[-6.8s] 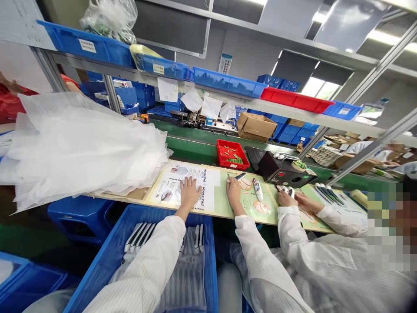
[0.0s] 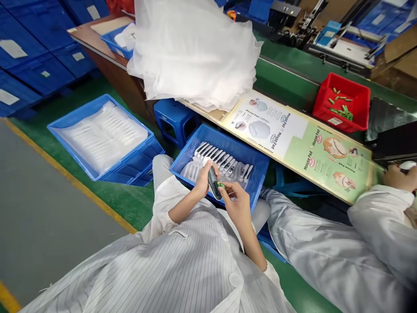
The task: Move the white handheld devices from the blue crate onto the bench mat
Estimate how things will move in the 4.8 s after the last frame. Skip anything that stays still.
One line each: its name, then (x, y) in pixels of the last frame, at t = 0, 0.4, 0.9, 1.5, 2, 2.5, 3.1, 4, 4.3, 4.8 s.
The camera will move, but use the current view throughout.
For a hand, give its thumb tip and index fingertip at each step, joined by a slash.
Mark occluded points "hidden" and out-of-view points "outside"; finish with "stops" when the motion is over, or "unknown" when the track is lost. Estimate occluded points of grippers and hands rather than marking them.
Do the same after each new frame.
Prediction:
white and black handheld device: (212, 180) (213, 184) (212, 192) (211, 205) (208, 202) (204, 196) (204, 187) (190, 170) (196, 179) (195, 190)
small green battery: (220, 184) (221, 187) (220, 200) (218, 213) (216, 211) (208, 203) (208, 194) (194, 175) (197, 185) (197, 192)
left hand: (210, 159)/(216, 175) (211, 162)/(217, 178) (213, 175)/(215, 189) (214, 186)/(216, 201) (208, 185)/(212, 198) (203, 180)/(207, 191) (202, 176)/(205, 184) (175, 157)/(189, 165) (182, 163)/(196, 174) (189, 170)/(197, 184)
right hand: (221, 187)/(219, 185) (220, 189)/(217, 183) (211, 196)/(211, 199) (213, 213)/(215, 210) (219, 207)/(213, 205) (210, 201)/(212, 205) (210, 192)/(211, 195) (197, 179)/(195, 173) (197, 188)/(202, 189) (197, 195)/(196, 192)

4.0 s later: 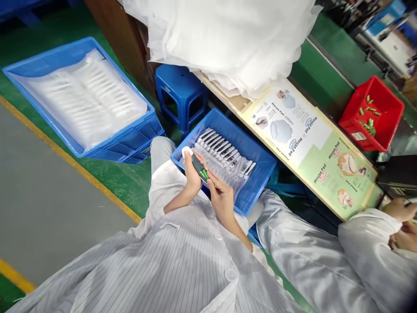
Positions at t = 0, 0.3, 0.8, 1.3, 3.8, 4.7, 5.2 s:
white and black handheld device: (197, 166) (202, 177) (198, 185) (201, 189) hidden hidden hidden
small green battery: (204, 175) (205, 186) (202, 190) (204, 195) hidden hidden hidden
white handheld device: hidden hidden hidden hidden hidden (257, 184) (314, 144)
left hand: (185, 151)/(199, 161) (194, 161)/(206, 173) (197, 166)/(202, 181) (200, 172)/(205, 183) unknown
right hand: (207, 181)/(205, 172) (206, 191)/(209, 189) (202, 195)/(200, 190) (205, 197)/(207, 194) unknown

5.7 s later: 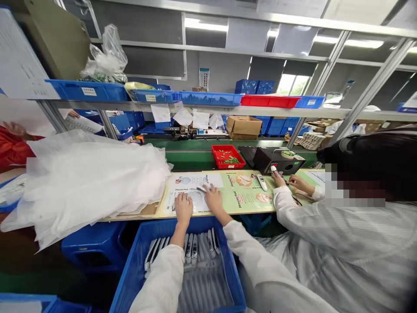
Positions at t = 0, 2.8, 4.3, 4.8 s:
white handheld device: (204, 189) (239, 180) stops
white handheld device: (184, 197) (166, 276) (182, 260) hidden
white handheld device: hidden (189, 263) (185, 261) (220, 190)
left hand: (189, 196)/(188, 192) (177, 275)/(180, 272) (180, 262)/(186, 254) (195, 287)/(196, 285)
right hand: (207, 192)/(206, 184) (189, 264)/(186, 272) (183, 272)/(188, 250) (222, 193)/(221, 183)

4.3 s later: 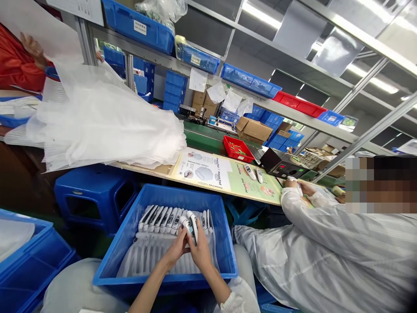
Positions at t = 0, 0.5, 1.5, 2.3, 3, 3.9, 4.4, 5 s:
white handheld device: (193, 227) (235, 174) (243, 175) stops
white handheld device: hidden hidden (179, 219) (179, 219) (183, 227) (183, 229) (181, 233) (182, 237)
white handheld device: hidden hidden hidden hidden (184, 225) (188, 235) (182, 237) (181, 233)
left hand: (187, 227)/(189, 224) (197, 254)/(193, 256) (197, 261)/(192, 260) (197, 257)/(192, 255) (188, 230)/(186, 235) (180, 224)/(182, 227) (186, 227)/(184, 226) (181, 224)/(181, 223)
right hand: (189, 236)/(197, 218) (236, 178)/(237, 169) (188, 226)/(182, 224) (184, 231)/(178, 226) (189, 230)/(187, 222) (189, 222)/(189, 217) (192, 220)/(190, 219) (189, 233)/(193, 231)

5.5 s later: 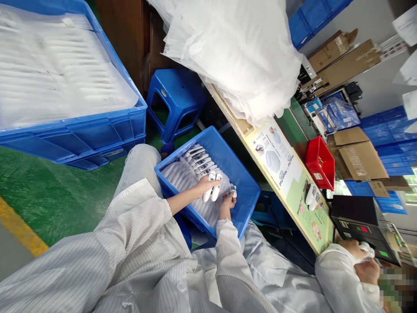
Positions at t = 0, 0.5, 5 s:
left hand: (222, 182)/(219, 179) (226, 183)/(222, 182) (278, 300)/(282, 294)
right hand: (230, 186)/(225, 186) (245, 192)/(242, 186) (325, 217)/(330, 213)

